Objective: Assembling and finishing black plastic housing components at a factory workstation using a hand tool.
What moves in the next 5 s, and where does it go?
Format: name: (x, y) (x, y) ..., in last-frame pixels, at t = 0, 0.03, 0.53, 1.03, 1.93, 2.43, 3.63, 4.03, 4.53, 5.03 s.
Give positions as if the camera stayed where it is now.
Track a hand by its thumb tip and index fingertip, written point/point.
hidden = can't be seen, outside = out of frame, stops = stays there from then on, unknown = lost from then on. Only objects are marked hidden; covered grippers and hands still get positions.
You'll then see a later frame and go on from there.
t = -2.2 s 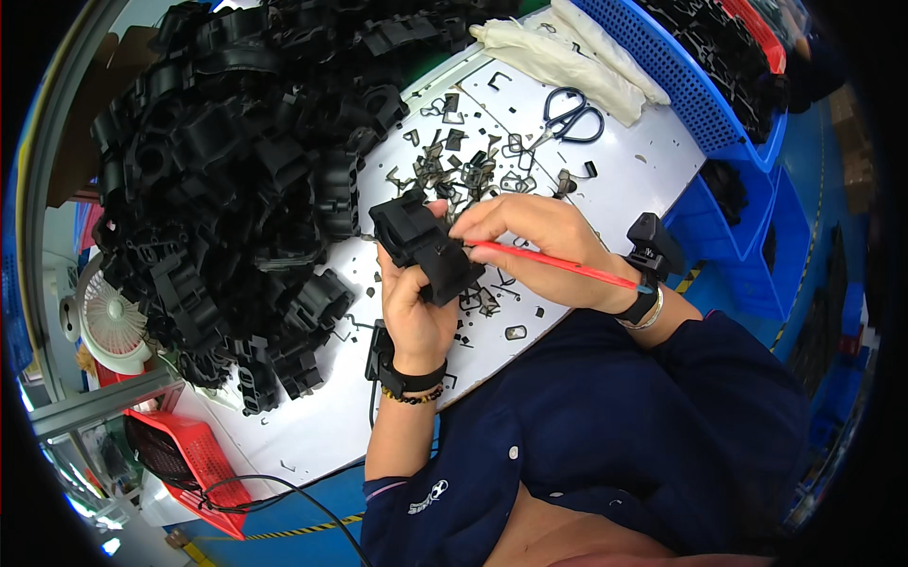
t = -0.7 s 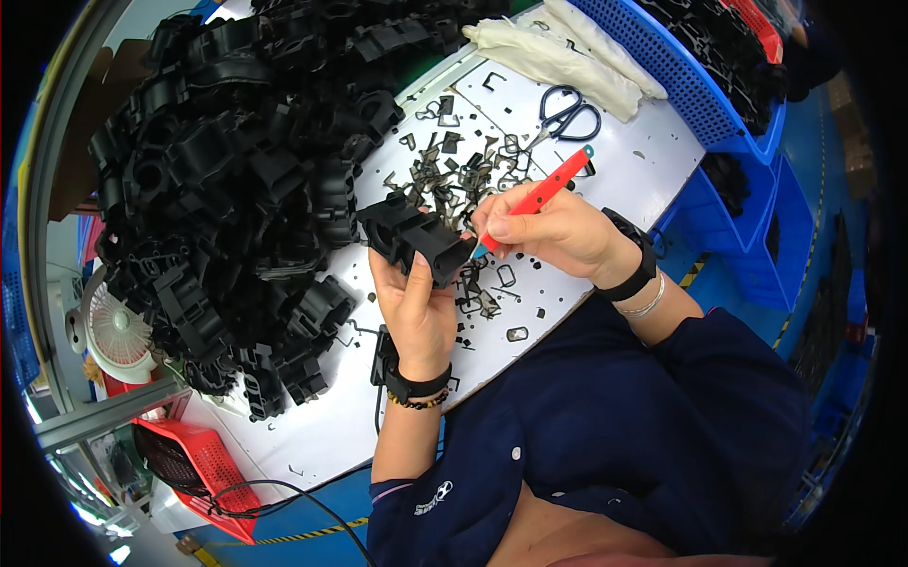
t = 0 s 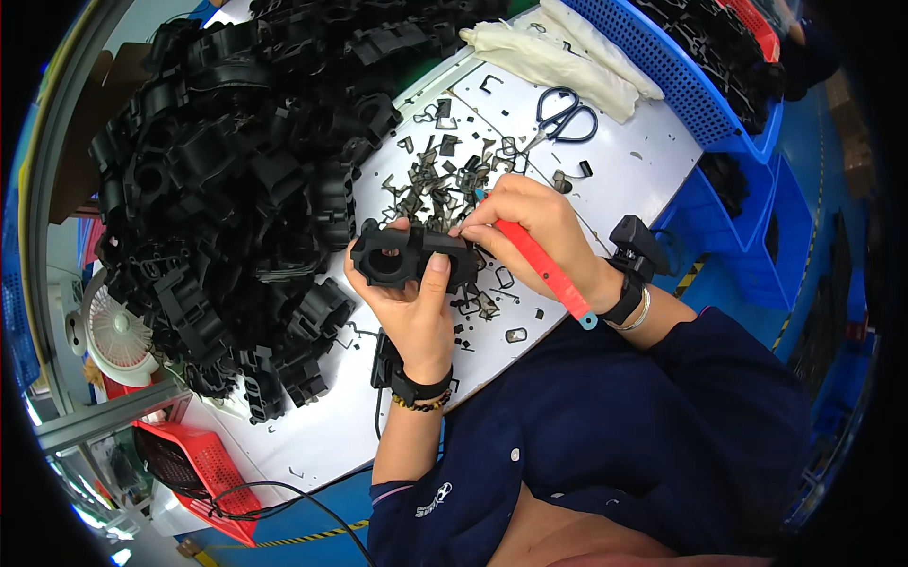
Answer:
black plastic housing: (413, 258) (413, 258) (404, 261) (408, 260) (415, 260) (411, 254) (455, 247) (430, 242) stops
red craft knife: (539, 261) (538, 262) (546, 253) (544, 247) (546, 259) (553, 246) (580, 198) (578, 192) (560, 208) (553, 216)
left hand: (438, 254)/(373, 228) (440, 255)/(373, 230) (424, 253)/(376, 238) (433, 254)/(370, 238) (445, 257)/(363, 236) (420, 257)/(356, 222) (404, 246)/(453, 220) (400, 247)/(436, 215) (419, 246)/(433, 208) (425, 247)/(433, 209)
right hand: (472, 236)/(474, 231) (472, 234)/(476, 230) (465, 236)/(483, 237) (470, 223)/(469, 221) (476, 235)/(476, 228) (474, 226)/(486, 225) (513, 184)/(500, 168) (510, 189)/(507, 179) (490, 214)/(488, 215) (480, 225)/(482, 225)

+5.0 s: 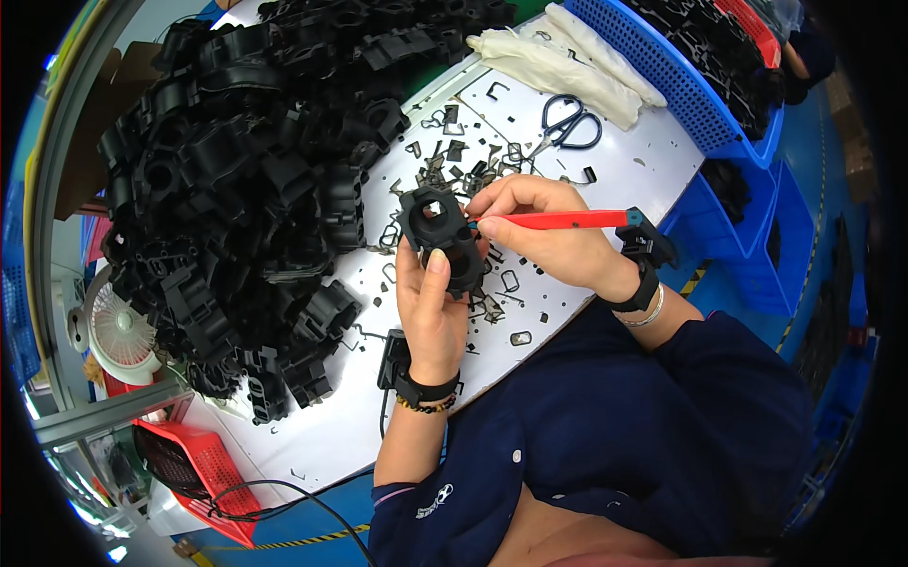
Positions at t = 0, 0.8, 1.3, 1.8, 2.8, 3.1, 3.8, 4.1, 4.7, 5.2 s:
black plastic housing: (441, 240) (439, 236) (420, 242) (436, 244) (439, 236) (436, 237) (411, 238) (408, 246) (470, 249) (467, 229)
red craft knife: (558, 220) (534, 202) (572, 194) (552, 223) (550, 258) (571, 214) (530, 264) (564, 236) (579, 233) (593, 226)
left hand: (432, 249)/(440, 212) (409, 244)/(450, 211) (375, 269)/(416, 222) (393, 246)/(438, 223) (412, 247)/(437, 216) (394, 253)/(429, 214) (374, 252)/(414, 210) (371, 260)/(408, 219) (501, 275)/(405, 205) (486, 268)/(409, 221)
right hand: (486, 228)/(488, 228) (503, 212)/(499, 226) (505, 201)/(505, 204) (476, 244)/(476, 239) (478, 249)/(476, 235) (514, 171)/(522, 158) (466, 298)/(465, 285) (492, 235)/(467, 221) (521, 247)/(492, 196) (522, 248)/(503, 167)

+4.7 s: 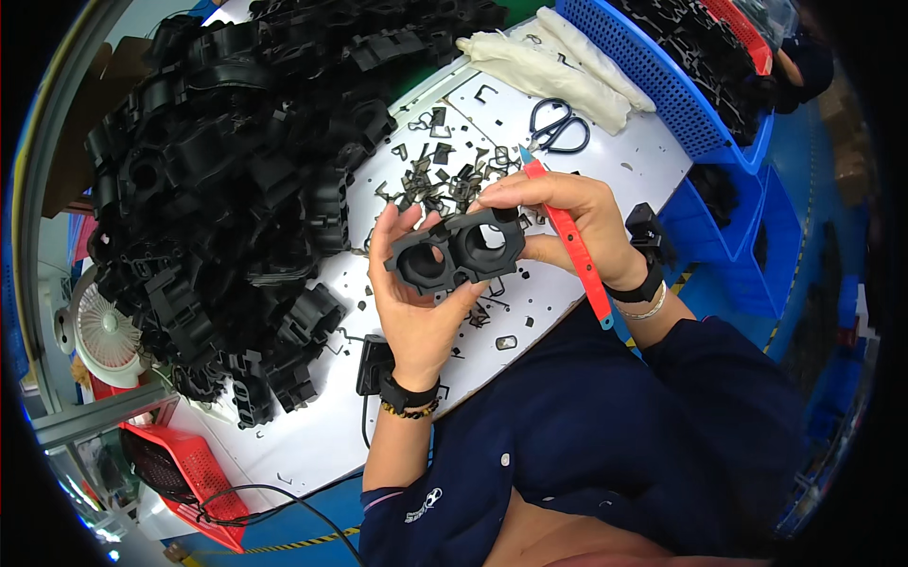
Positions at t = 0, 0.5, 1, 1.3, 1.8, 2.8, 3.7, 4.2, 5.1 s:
black plastic housing: (457, 252) (455, 232) (494, 233) (714, 37) (681, 17) (697, 30) hidden hidden hidden
black plastic housing: hidden hidden hidden hidden hidden hidden (366, 126) (439, 197) (407, 239)
red craft knife: (567, 237) (579, 231) (569, 210) (745, 57) (698, 27) (710, 44) (422, 141) (512, 180) (479, 220)
left hand: (488, 279)/(392, 207) (473, 271)/(395, 223) (482, 289)/(425, 242) (467, 274)/(430, 229) (459, 264)/(435, 235) (459, 262)/(444, 240) (437, 238)/(423, 221) (439, 233)/(401, 203) (433, 243)/(398, 220)
right hand: (509, 250)/(481, 199) (510, 252)/(492, 170) (540, 179)/(533, 158) (737, 22)/(737, 14) (694, 2)/outside (706, 19)/(706, 11) (405, 123)/(390, 114) (441, 171)/(445, 169) (419, 216)/(415, 206)

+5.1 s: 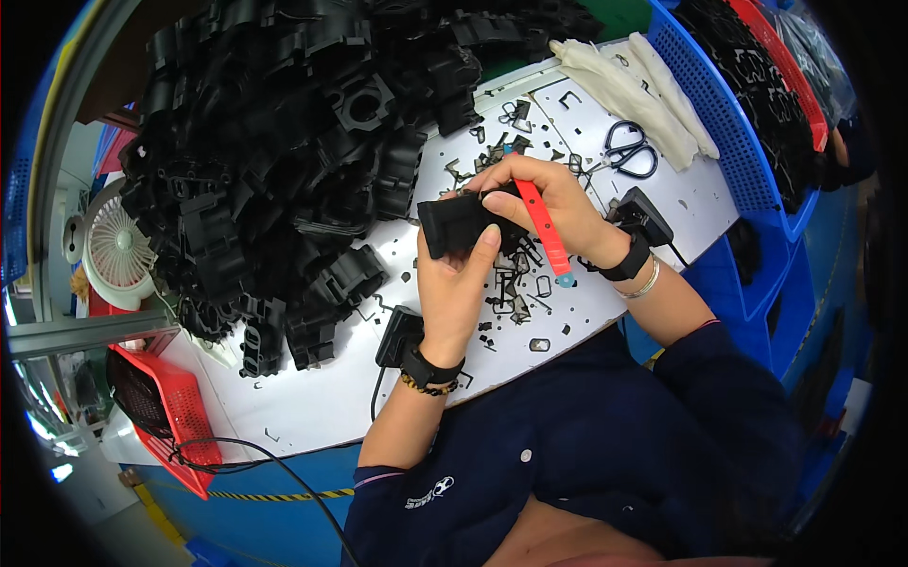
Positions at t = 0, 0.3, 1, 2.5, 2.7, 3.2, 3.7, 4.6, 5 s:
black plastic housing: (465, 221) (458, 217) (429, 225) (428, 222) (430, 223) (443, 220) (446, 218) (448, 220) (446, 225)
red craft knife: (541, 220) (531, 218) (590, 98) (594, 104) (594, 104) (594, 104) (594, 104) (589, 106) (603, 92)
dark-handled scissors: (617, 156) (617, 156) hidden (668, 86) (663, 84) (637, 69) (614, 66) stops
left hand: (494, 231)/(460, 200) (481, 225)/(476, 208) (394, 225)/(440, 202) (395, 222)/(437, 205) (395, 223)/(432, 203) (407, 222)/(445, 206) stops
right hand: (488, 201)/(484, 190) (480, 194)/(482, 192) (596, 83)/(611, 62) (658, 77)/(656, 73) (641, 72)/(643, 71) (629, 75)/(628, 63) (641, 84)/(637, 83) (592, 128)/(577, 113) (548, 140)/(564, 94)

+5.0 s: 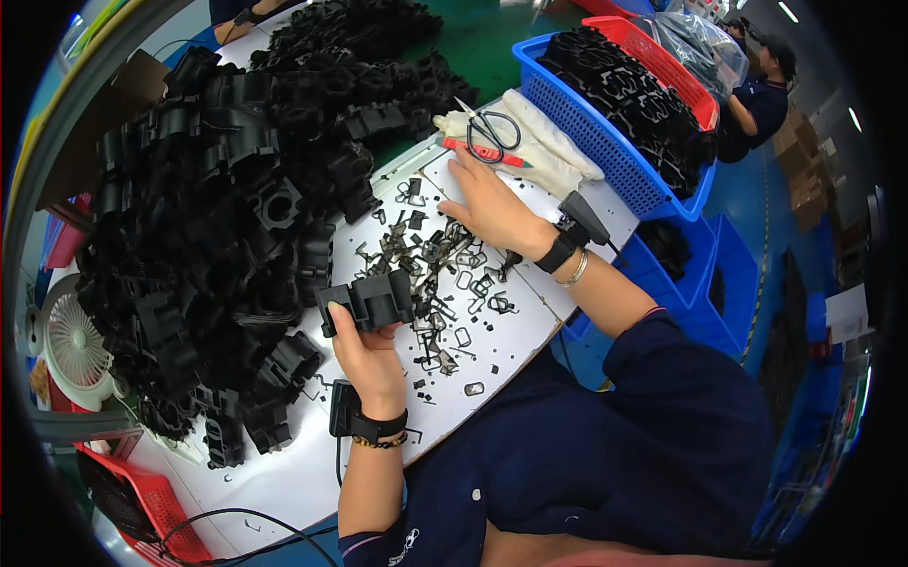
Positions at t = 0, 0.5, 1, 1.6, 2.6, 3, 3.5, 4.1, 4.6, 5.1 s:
black plastic housing: (366, 303) (366, 301) (364, 301) (367, 313) (360, 326) (419, 337) (379, 341) (320, 347) (243, 465) (262, 505)
red craft knife: (485, 153) (467, 161) (470, 164) stops
pile of black plastic trimmings: (440, 265) (440, 265) (440, 265) (428, 273) (425, 290) (428, 274) (425, 283) stops
left hand: (328, 307)/(365, 288) (329, 305)/(367, 288) (326, 305)/(365, 289) (321, 325)/(351, 284) (314, 339)/(352, 292) (378, 330)/(426, 299) (324, 351)/(365, 301) (271, 367)/(300, 315) (205, 523)/(193, 413) (232, 543)/(213, 459)
right hand: (443, 209)/(452, 164) (461, 177)/(458, 167) (454, 146)/(447, 141) (440, 267)/(417, 256) (412, 285)/(386, 249) (403, 278)/(375, 247) (386, 294)/(358, 264) (489, 294)/(482, 222) (455, 461)/(385, 430) (391, 466)/(332, 419)

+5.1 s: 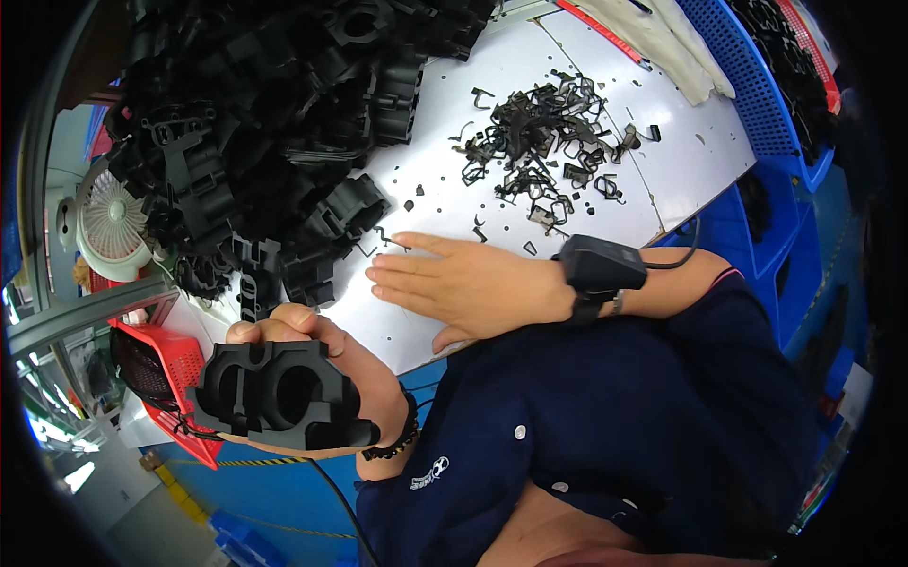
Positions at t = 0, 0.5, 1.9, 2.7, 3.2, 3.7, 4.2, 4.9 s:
black plastic housing: (278, 393) (286, 398) (333, 343) (347, 334) (384, 328) (451, 275) (426, 227) (420, 230)
pile of black plastic trimmings: (543, 136) (549, 129) (544, 134) (546, 189) hidden hidden hidden hidden
left hand: (236, 438)/(226, 333) (255, 439)/(248, 334) (262, 395)/(291, 286) (278, 383)/(306, 275) (311, 367)/(343, 272) (418, 258)/(429, 233) (385, 204)/(387, 183) (377, 210)/(396, 190)
right hand: (438, 348)/(384, 283) (470, 262)/(467, 167) (596, 165)/(611, 87) (529, 263)/(500, 220) (486, 178)/(462, 124) (541, 197)/(516, 161) (513, 223)/(503, 189) (497, 201)/(499, 182)

